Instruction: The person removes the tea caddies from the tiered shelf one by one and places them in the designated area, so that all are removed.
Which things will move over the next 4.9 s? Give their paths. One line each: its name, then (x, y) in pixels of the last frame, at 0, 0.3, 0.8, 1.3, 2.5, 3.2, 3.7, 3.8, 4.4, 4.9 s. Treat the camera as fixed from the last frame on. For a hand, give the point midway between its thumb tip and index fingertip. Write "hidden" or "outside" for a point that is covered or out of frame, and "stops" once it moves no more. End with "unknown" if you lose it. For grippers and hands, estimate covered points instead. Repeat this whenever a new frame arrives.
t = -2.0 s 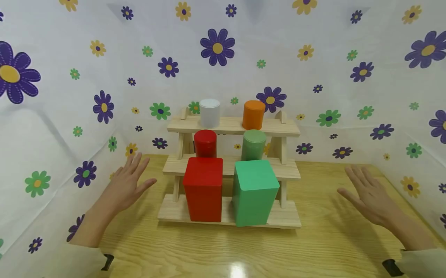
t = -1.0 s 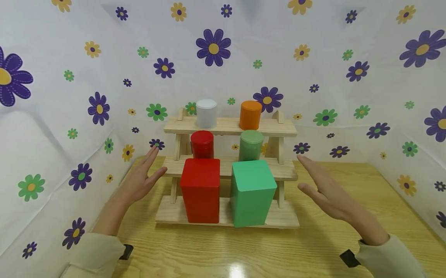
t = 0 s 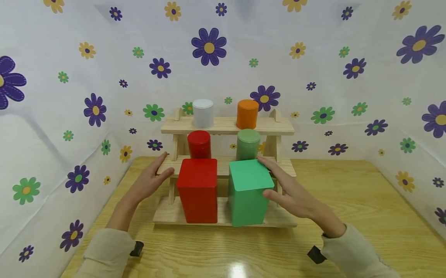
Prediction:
green rectangular tea caddy: (249, 193) (250, 193) (251, 195) (269, 201) (338, 203) (337, 187) (322, 176) (320, 174) (310, 163) (303, 161)
right hand: (259, 172) (258, 172) (262, 175) (281, 181) (356, 182) (351, 167) (335, 156) (333, 154) (320, 145) (312, 145)

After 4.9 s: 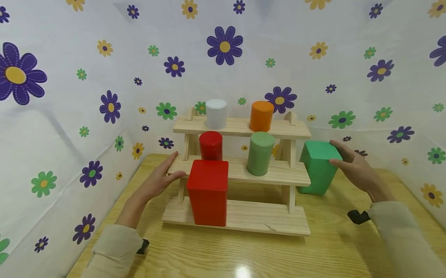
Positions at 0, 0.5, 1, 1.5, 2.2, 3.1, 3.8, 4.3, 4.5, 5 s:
right hand: (329, 150) (328, 150) (347, 147) (345, 166) (313, 185) (278, 191) (254, 182) (243, 178) (239, 178) (227, 175)

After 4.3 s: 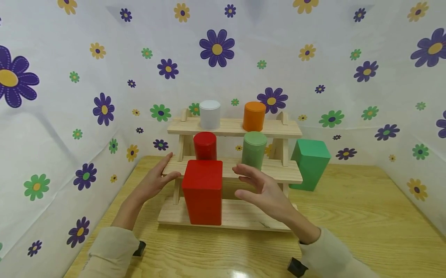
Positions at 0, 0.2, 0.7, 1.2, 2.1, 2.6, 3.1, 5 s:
red rectangular tea caddy: (203, 193) (203, 193) (203, 193) (203, 193) (217, 197) (250, 203) (293, 200) (356, 180)
right hand: (237, 177) (233, 177) (221, 174) (217, 173) (229, 175) (263, 179) (307, 176) (373, 161)

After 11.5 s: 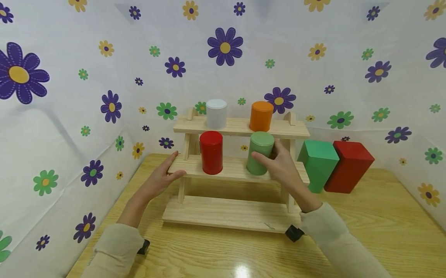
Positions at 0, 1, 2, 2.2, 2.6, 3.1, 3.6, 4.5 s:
pale green cylindrical tea caddy: (260, 153) (309, 162) (362, 175) (364, 180) (347, 189) (329, 195) (322, 199) (323, 197)
right hand: (258, 145) (306, 153) (357, 165) (358, 170) (341, 179) (327, 186) (320, 191) (334, 176)

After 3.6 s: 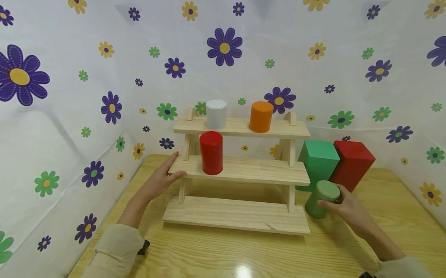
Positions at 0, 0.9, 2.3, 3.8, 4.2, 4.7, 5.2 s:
red cylindrical tea caddy: (212, 153) (212, 153) (212, 153) (212, 153) (212, 153) (211, 153) (225, 155)
right hand: (321, 191) (334, 176) (283, 173) (227, 152) (217, 146) (205, 146) (220, 147)

